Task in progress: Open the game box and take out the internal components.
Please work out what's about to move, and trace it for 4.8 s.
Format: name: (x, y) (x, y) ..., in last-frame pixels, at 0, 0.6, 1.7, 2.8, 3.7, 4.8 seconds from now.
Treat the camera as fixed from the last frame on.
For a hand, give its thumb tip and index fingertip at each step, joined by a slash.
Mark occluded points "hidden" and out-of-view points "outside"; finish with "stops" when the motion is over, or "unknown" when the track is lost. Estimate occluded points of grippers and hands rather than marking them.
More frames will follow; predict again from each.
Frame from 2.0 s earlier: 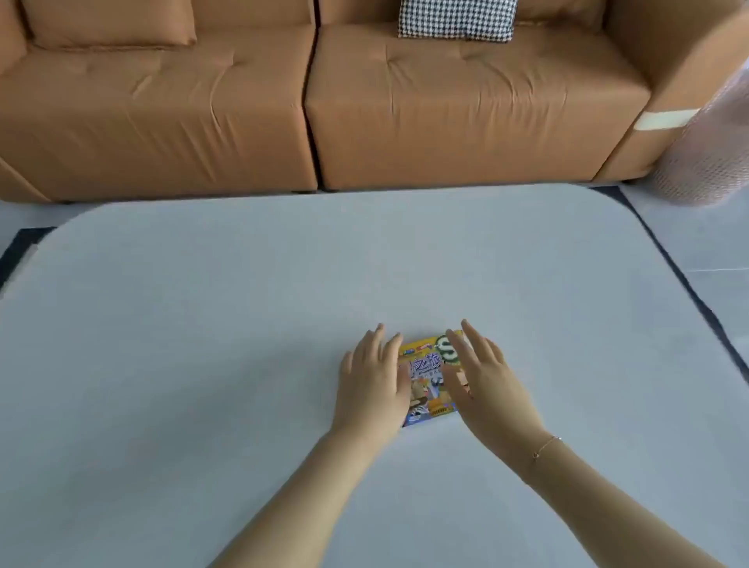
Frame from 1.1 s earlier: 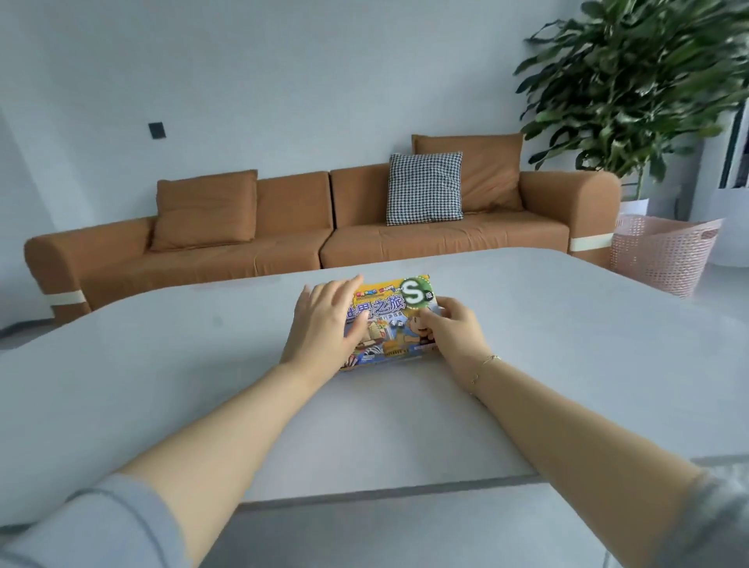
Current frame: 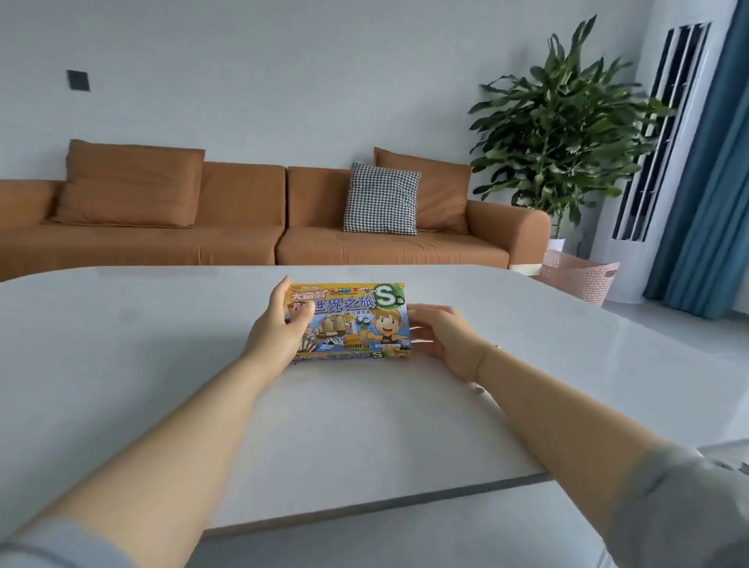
colorful cardboard game box: (348, 321) (339, 315) (321, 310) (276, 320) (282, 307) (302, 321)
left hand: (311, 299)/(290, 273) (297, 295)/(274, 269) (273, 293)/(246, 279) (307, 372)/(306, 257) (312, 362)/(304, 248) (298, 341)/(301, 318)
right hand: (408, 317)/(391, 315) (398, 316)/(378, 309) (381, 297)/(373, 309) (352, 317)/(359, 296) (327, 304)/(331, 310) (352, 329)/(349, 332)

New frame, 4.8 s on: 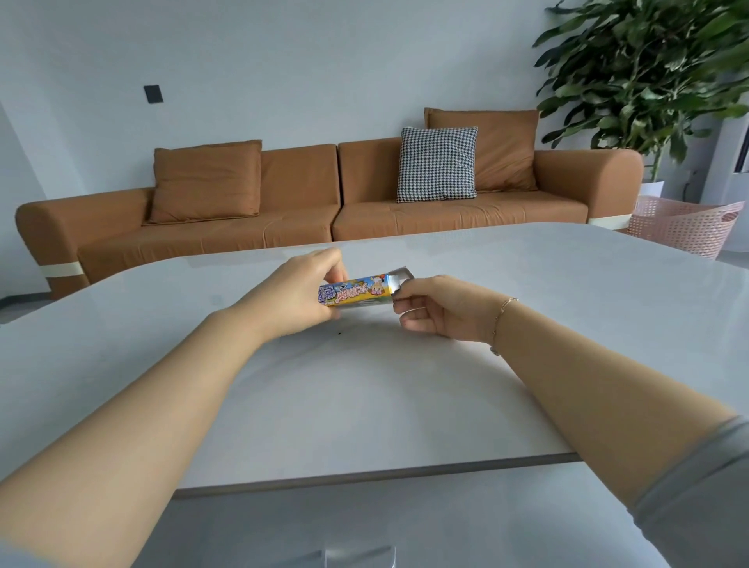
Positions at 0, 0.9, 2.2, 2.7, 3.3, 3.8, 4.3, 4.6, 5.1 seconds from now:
colorful cardboard game box: (337, 292) (334, 307) (294, 295) (307, 284) (330, 282) (324, 282) (327, 293) (328, 297) (260, 312)
blue plastic tray with game pieces: hidden hidden (420, 299) (447, 298) (465, 294) stops
pink and white paper sheet: hidden hidden (406, 281) (431, 284) (466, 282) stops
left hand: (339, 312)/(337, 288) (334, 316)/(359, 286) (296, 304)/(310, 279) (299, 303)/(304, 277) (306, 309)/(307, 293) (313, 306)/(307, 288) (342, 283)/(321, 250) (362, 326)/(345, 242) (297, 317)/(265, 301)
right hand: (392, 298)/(389, 301) (391, 292)/(398, 308) (453, 298)/(454, 295) (471, 278)/(479, 277) (359, 278)/(349, 260) (345, 257)/(359, 280) (404, 287)/(398, 290) (398, 247)/(385, 268) (370, 260)/(378, 275)

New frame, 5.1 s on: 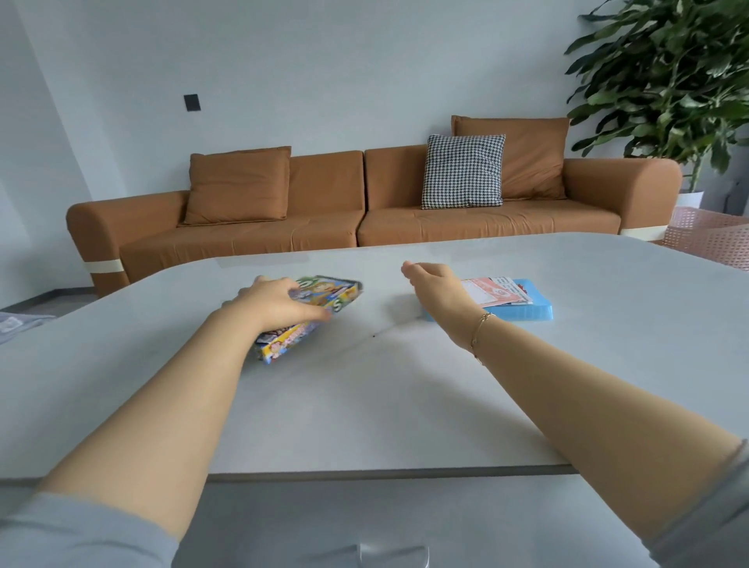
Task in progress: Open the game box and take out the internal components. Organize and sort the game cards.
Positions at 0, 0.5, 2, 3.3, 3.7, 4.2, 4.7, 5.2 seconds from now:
colorful cardboard game box: (304, 313) (174, 334) (161, 334) stops
colorful folded game board: hidden hidden (460, 294) (362, 262) (333, 254) (279, 310) (257, 318) (257, 318)
pink and white paper sheet: (491, 292) (491, 292) (450, 288) (386, 225) (218, 340) stops
bunch of small game cards: hidden hidden hidden (373, 317) (373, 317) (361, 328) (371, 318) (373, 335)
left hand: (335, 318)/(303, 302) (217, 329)/(223, 319) (286, 307)/(290, 299) (334, 249)/(338, 250) (297, 260)/(302, 259) (250, 335)/(252, 333) (353, 330)/(349, 316) (347, 338)/(339, 328)
right hand: (407, 266)/(413, 281) (394, 292)/(371, 290) (463, 293)/(450, 286) (501, 289)/(481, 277) (448, 293)/(426, 286) (372, 331)/(360, 321) (410, 295)/(398, 287) (416, 316)/(382, 318)

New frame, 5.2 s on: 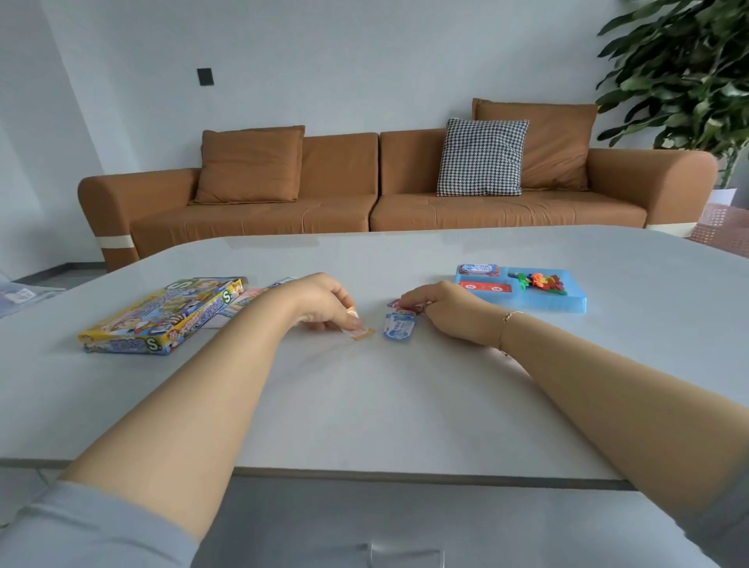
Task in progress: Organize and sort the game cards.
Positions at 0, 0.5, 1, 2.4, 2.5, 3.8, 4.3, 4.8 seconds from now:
bunch of small game cards: (390, 324) (407, 329) (418, 329) (441, 291) (442, 291) (445, 302) (446, 302) (417, 273)
left hand: (362, 326)/(354, 315) (414, 338)/(395, 313) (421, 335)/(412, 314) (440, 300)/(440, 286) (442, 298)/(438, 279) (443, 305)/(443, 290) (437, 303)/(435, 304) (402, 277)/(414, 288)
right hand: (436, 306)/(399, 307) (456, 302)/(414, 308) (488, 272)/(451, 278) (457, 299)/(460, 305) (461, 297)/(464, 303) (482, 307)/(476, 322) (466, 303)/(468, 317) (515, 283)/(508, 293)

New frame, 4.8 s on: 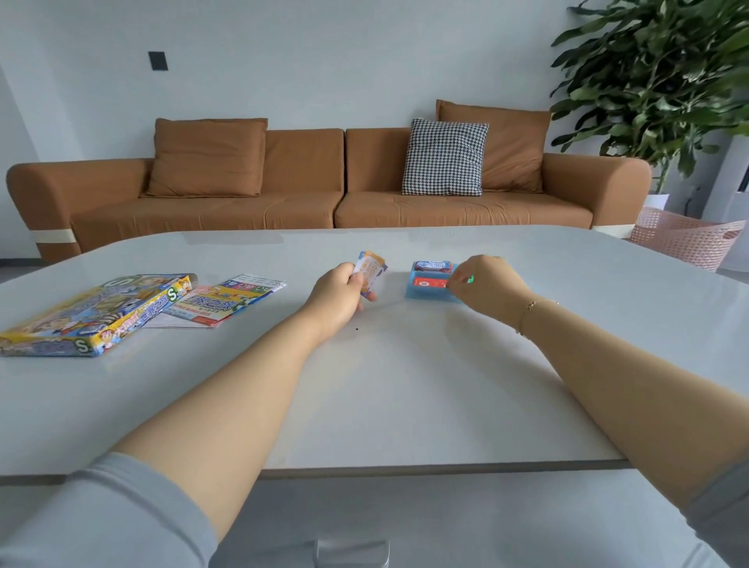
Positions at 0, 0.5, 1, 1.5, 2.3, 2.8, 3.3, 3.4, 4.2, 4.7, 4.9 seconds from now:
blue plastic tray with game pieces: (454, 282) (454, 282) (468, 295) (454, 303) (449, 307) (444, 304) (484, 296) stops
bunch of small game cards: (370, 269) (373, 271) (378, 275) (385, 273) (386, 273) (378, 269) (367, 257) (371, 259) (376, 262) (382, 269) (398, 295)
small red game card: hidden hidden hidden hidden hidden hidden (388, 283) (388, 283) (402, 280) (435, 251) (425, 265)
left hand: (356, 273)/(367, 284) (358, 275)/(371, 285) (363, 277)/(375, 288) (371, 274)/(382, 283) (376, 279)/(384, 282) (367, 277)/(373, 277) (355, 262)/(363, 263) (359, 264)/(365, 265) (365, 270)/(373, 270) (368, 271)/(379, 280) (381, 289)/(376, 303)
right hand: (464, 278)/(459, 289) (466, 257)/(482, 271) (435, 277)/(467, 268) (423, 294)/(440, 274) (420, 276)/(432, 276) (418, 275)/(432, 284) (402, 281)/(408, 290) (402, 280)/(405, 295) (399, 277)/(402, 275) (443, 246)/(444, 267) (432, 265)/(430, 278)

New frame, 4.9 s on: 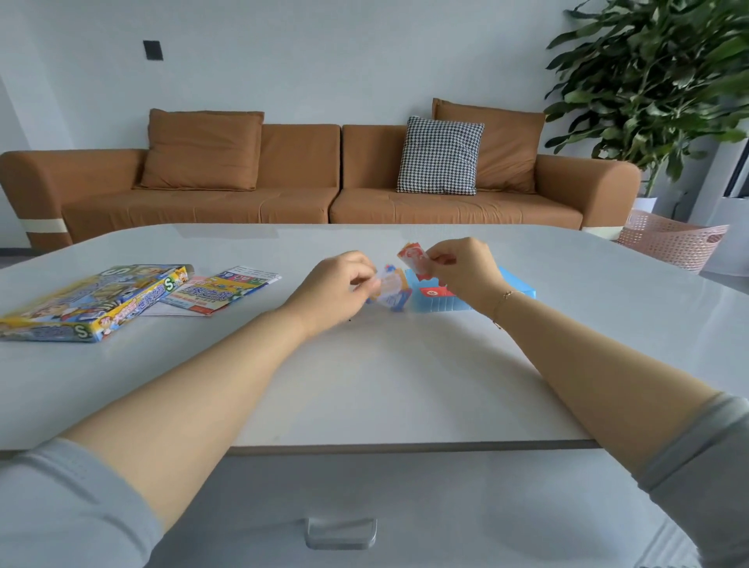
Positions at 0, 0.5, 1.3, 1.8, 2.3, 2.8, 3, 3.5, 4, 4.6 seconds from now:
bunch of small game cards: (390, 288) (387, 303) (384, 296) (388, 296) (386, 299) (385, 298) (385, 299) (385, 299) (389, 299) (389, 280)
small red game card: (417, 260) (406, 279) hidden hidden hidden hidden hidden hidden hidden hidden
left hand: (373, 282)/(369, 295) (370, 297)/(372, 302) (372, 296)/(374, 290) (379, 299)/(386, 260) (376, 301)/(368, 300) (375, 300)/(368, 292) (375, 300)/(373, 283) (373, 302)/(368, 295) (371, 303)/(370, 299) (400, 278)/(397, 291)
right hand: (423, 260)/(421, 272) (415, 273)/(410, 275) (391, 304)/(399, 306) (392, 307)/(401, 312) (395, 306)/(393, 300) (410, 296)/(402, 304) (417, 288)/(392, 271) (426, 301)/(428, 304) (413, 305)/(403, 314) (396, 266)/(393, 268)

